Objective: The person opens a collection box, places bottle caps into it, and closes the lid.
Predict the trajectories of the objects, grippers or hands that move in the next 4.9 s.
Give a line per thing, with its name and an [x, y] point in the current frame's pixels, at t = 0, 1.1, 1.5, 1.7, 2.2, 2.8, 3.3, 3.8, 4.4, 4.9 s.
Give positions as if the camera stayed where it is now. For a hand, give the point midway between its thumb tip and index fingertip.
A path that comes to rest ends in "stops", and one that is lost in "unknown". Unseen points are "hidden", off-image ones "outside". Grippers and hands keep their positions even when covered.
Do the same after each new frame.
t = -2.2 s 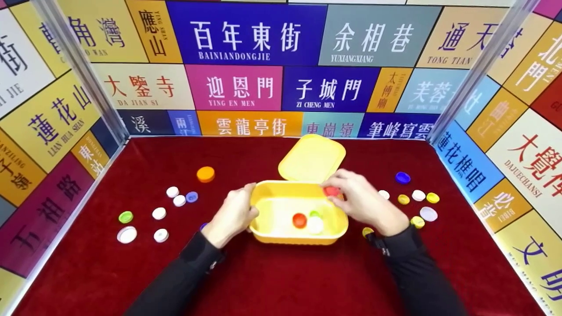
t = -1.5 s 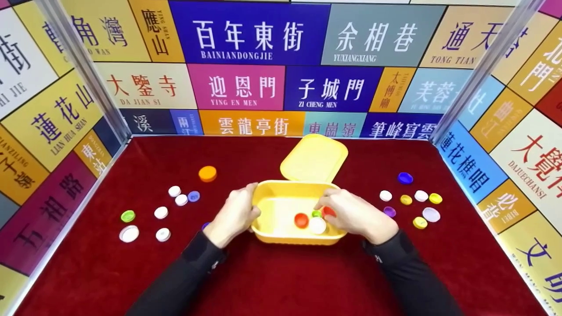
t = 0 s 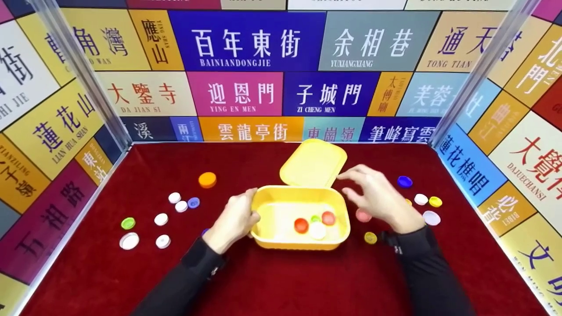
white bottle cap: [385, 199] [385, 199] [384, 198] [379, 194] [351, 189] [327, 220] [333, 226] [332, 231] stops
right hand: [344, 180] [380, 189] [381, 192] [376, 189] [348, 186] [326, 215] [326, 210] [334, 193] [364, 174] [394, 170]

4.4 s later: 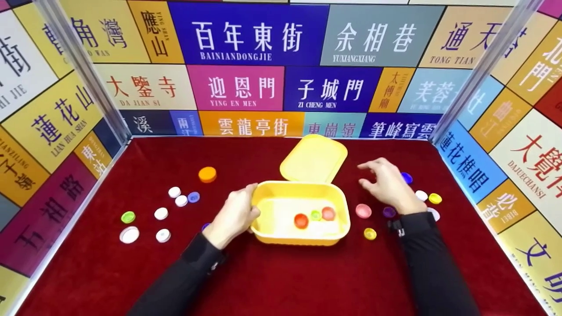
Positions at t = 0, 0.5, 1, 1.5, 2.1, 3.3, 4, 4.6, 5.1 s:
dark blue bottle cap: [407, 178] [403, 178] [401, 177] [398, 177] [374, 177] [306, 206] stops
right hand: [365, 170] [394, 167] [402, 174] [398, 173] [373, 170] [313, 204] [322, 194] [349, 182] [357, 196]

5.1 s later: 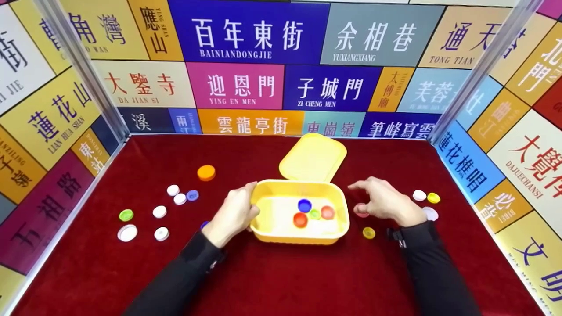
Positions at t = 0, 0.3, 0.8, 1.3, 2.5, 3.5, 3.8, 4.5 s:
pink bottle cap: [362, 210] [362, 210] [360, 207] [361, 202] [328, 204] [320, 220] stops
right hand: [356, 195] [357, 202] [361, 205] [362, 201] [325, 204] [327, 202] [335, 192] [373, 194]

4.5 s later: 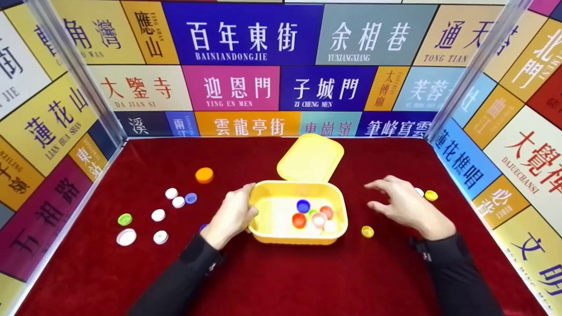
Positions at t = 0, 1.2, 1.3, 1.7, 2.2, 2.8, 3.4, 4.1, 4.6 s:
purple bottle cap: hidden [386, 209] [384, 209] [377, 203] [346, 200] [318, 220] stops
right hand: [371, 193] [382, 208] [382, 207] [373, 200] [343, 198] [320, 219] [330, 206] [355, 183] [384, 178]

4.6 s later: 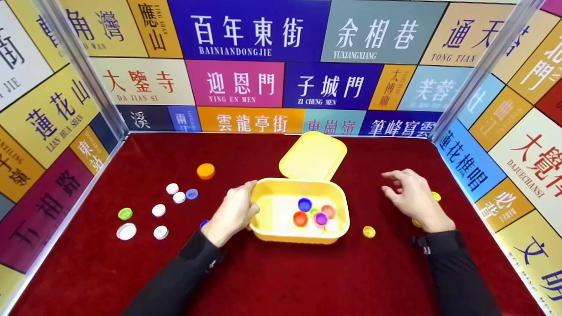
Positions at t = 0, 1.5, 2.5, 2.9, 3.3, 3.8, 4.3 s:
small yellow bottle cap: hidden [402, 199] [331, 207] [321, 219] stops
right hand: [387, 178] [401, 194] [333, 204] [327, 215] [335, 206] [356, 194] [363, 222]

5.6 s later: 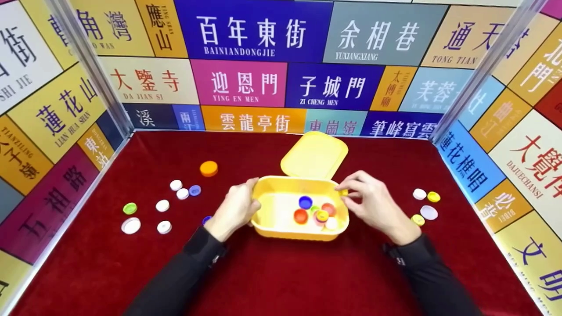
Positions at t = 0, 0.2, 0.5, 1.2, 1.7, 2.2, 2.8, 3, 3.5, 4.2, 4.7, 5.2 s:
small yellow bottle cap: [343, 191] [338, 192] [318, 200] [318, 200] [318, 200] [318, 200] [318, 200] [318, 200] [318, 200] hidden hidden hidden
white bottle cap: [420, 194] [420, 194] [420, 194] [420, 194] [420, 194] [420, 194] [417, 195] [403, 189] [338, 186] [295, 212] [270, 219] [270, 219]
right hand: [344, 191] [338, 191] [336, 190] [344, 185] [377, 176] [418, 187] [415, 189] [401, 182] [336, 183] [295, 209] [298, 205] [307, 195]

